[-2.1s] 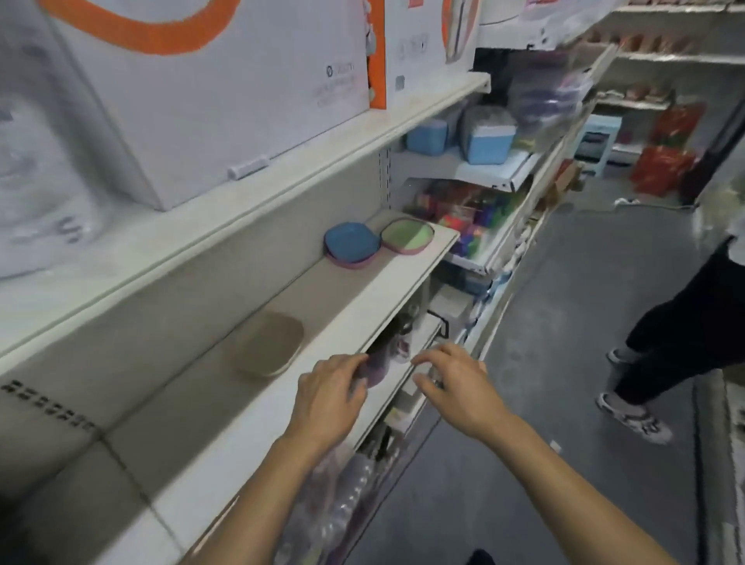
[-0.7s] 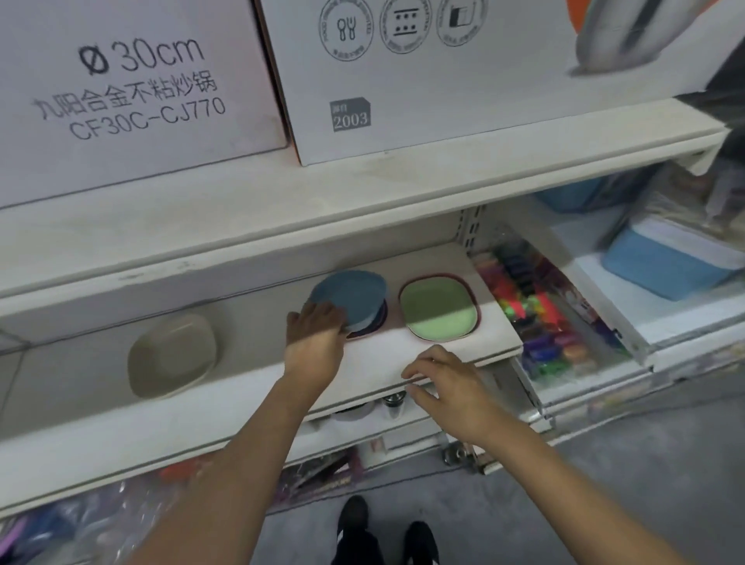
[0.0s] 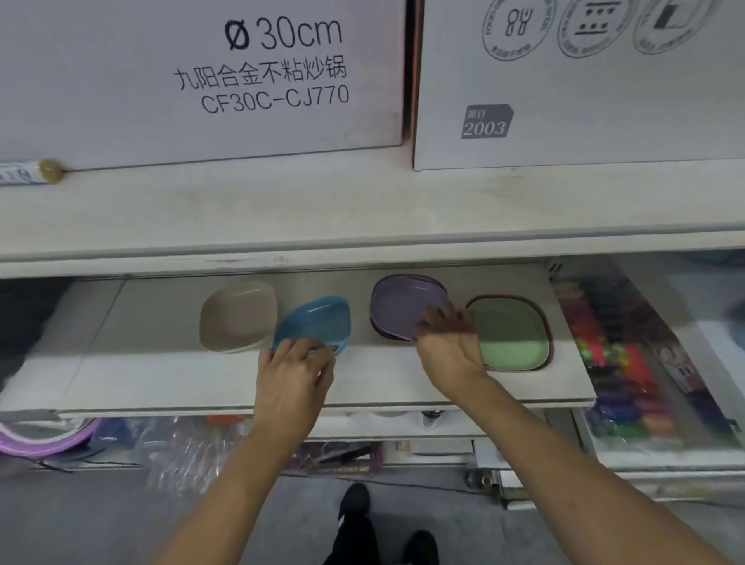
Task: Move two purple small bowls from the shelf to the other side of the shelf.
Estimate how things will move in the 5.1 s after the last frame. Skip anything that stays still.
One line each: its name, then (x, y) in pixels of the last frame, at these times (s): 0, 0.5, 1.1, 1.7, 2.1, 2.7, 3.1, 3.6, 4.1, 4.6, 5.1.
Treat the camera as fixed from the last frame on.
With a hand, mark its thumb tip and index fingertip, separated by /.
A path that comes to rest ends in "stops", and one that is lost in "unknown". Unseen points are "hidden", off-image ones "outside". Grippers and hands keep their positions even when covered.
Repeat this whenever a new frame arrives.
small blue bowl: (314, 325) (280, 346) outside hidden hidden hidden hidden hidden hidden hidden hidden
small purple bowl: (407, 305) (376, 325) outside outside outside hidden hidden hidden hidden hidden hidden
left hand: (323, 365)/(326, 356) (298, 388)/(305, 374) outside outside unknown
right hand: (439, 352)/(431, 342) (386, 355)/(396, 352) outside outside outside unknown

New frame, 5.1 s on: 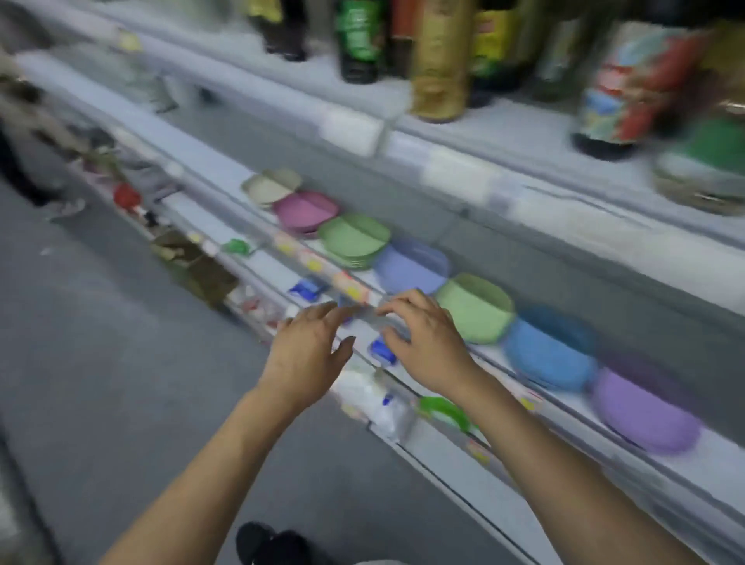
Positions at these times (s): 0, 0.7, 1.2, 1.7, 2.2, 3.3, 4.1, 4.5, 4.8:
left hand: (350, 340)/(349, 313) outside outside outside outside outside outside outside outside
right hand: (385, 328)/(380, 316) outside outside outside outside outside outside outside outside

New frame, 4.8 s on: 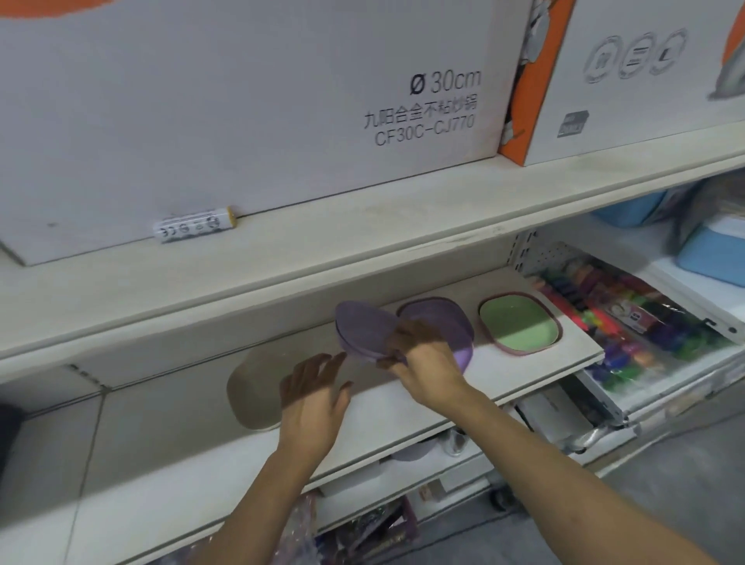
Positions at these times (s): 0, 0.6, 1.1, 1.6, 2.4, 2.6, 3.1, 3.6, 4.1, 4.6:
small purple bowl: (372, 330) (435, 333) (439, 315) (449, 320) outside hidden hidden hidden hidden hidden
small purple bowl: (442, 332) (442, 332) (460, 327) (406, 323) hidden hidden hidden hidden hidden hidden
left hand: (345, 389)/(340, 360) (412, 364)/(401, 336) (415, 360)/(409, 358) (367, 376)/(374, 362) unknown
right hand: (385, 365)/(392, 359) (439, 370)/(463, 364) (454, 333)/(474, 345) (468, 352)/(463, 347) outside unknown

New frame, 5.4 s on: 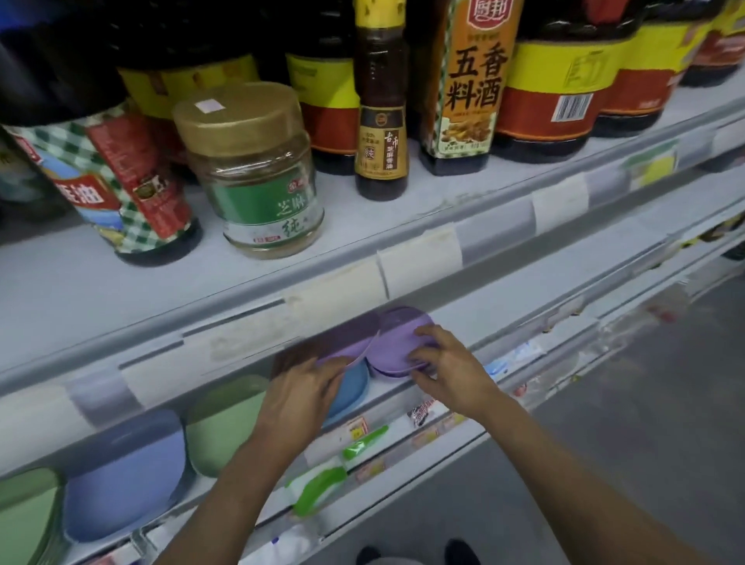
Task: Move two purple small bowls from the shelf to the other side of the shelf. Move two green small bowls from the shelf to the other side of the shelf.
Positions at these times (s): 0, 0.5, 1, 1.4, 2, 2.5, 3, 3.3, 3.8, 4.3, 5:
small purple bowl: (340, 343) (400, 338) (398, 350) stops
left hand: (332, 380)/(345, 363) (375, 397)/(393, 378) (352, 426)/(351, 401) outside unknown
right hand: (415, 376)/(411, 364) (461, 350)/(458, 337) (393, 389)/(381, 375) outside unknown

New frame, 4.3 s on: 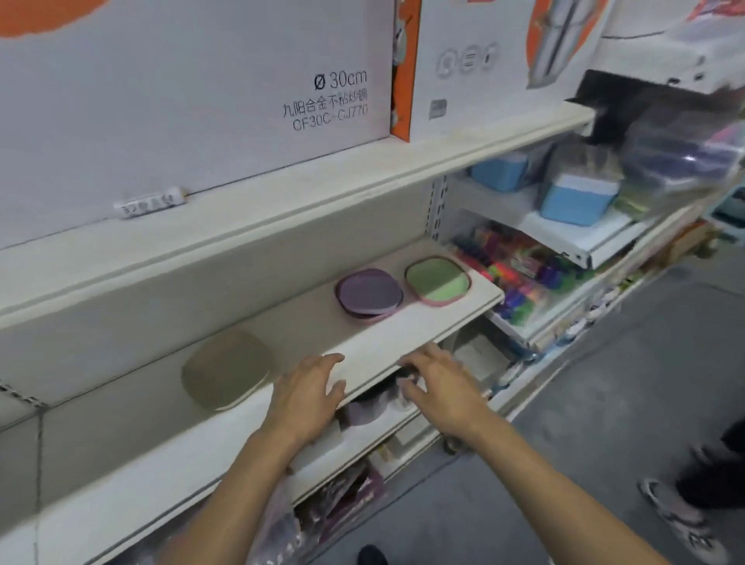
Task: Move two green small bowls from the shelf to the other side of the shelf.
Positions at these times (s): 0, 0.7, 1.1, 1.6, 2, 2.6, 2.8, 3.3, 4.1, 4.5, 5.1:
small purple bowl: (370, 291) (364, 287) (321, 307) (323, 316) (304, 325) outside hidden hidden hidden hidden hidden
small purple bowl: hidden (424, 244) (424, 244) (420, 245) (408, 247) outside hidden hidden hidden hidden hidden
left hand: (341, 379)/(341, 355) (368, 314)/(367, 310) (339, 328)/(336, 321) (336, 344)/(341, 330) (324, 351)/(324, 330) outside unknown
right hand: (401, 377)/(399, 362) (430, 292)/(429, 289) (403, 313)/(391, 313) (399, 307)/(403, 298) (396, 311)/(383, 301) (160, 563)/outside outside unknown

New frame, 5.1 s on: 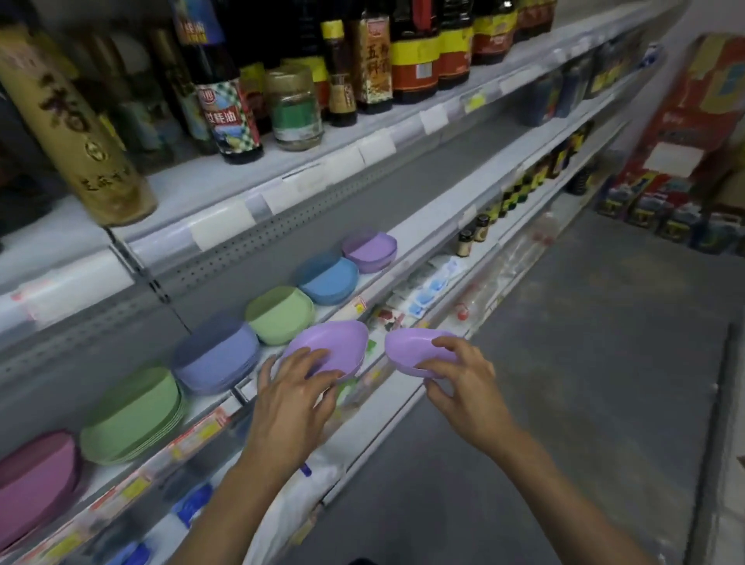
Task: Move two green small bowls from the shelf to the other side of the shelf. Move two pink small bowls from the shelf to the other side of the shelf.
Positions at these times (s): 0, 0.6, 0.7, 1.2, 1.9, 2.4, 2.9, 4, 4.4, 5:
small purple bowl: (326, 351) (317, 243) (321, 241) (375, 239) (372, 238) (371, 243) (371, 243) hidden hidden hidden
small purple bowl: (421, 351) (376, 243) (369, 247) (383, 260) hidden hidden hidden hidden hidden hidden
left hand: (331, 388)/(338, 387) (327, 258)/(331, 254) (332, 256)/(335, 249) (357, 273)/(367, 261) (370, 281)/(371, 268) (362, 271)/(360, 263) (337, 288)/(330, 275) unknown
right hand: (431, 386)/(417, 369) (389, 260)/(381, 254) (384, 262)/(376, 258) (406, 238)/(401, 229) (401, 247)/(390, 235) (404, 251)/(392, 251) (351, 268)/(341, 268) unknown

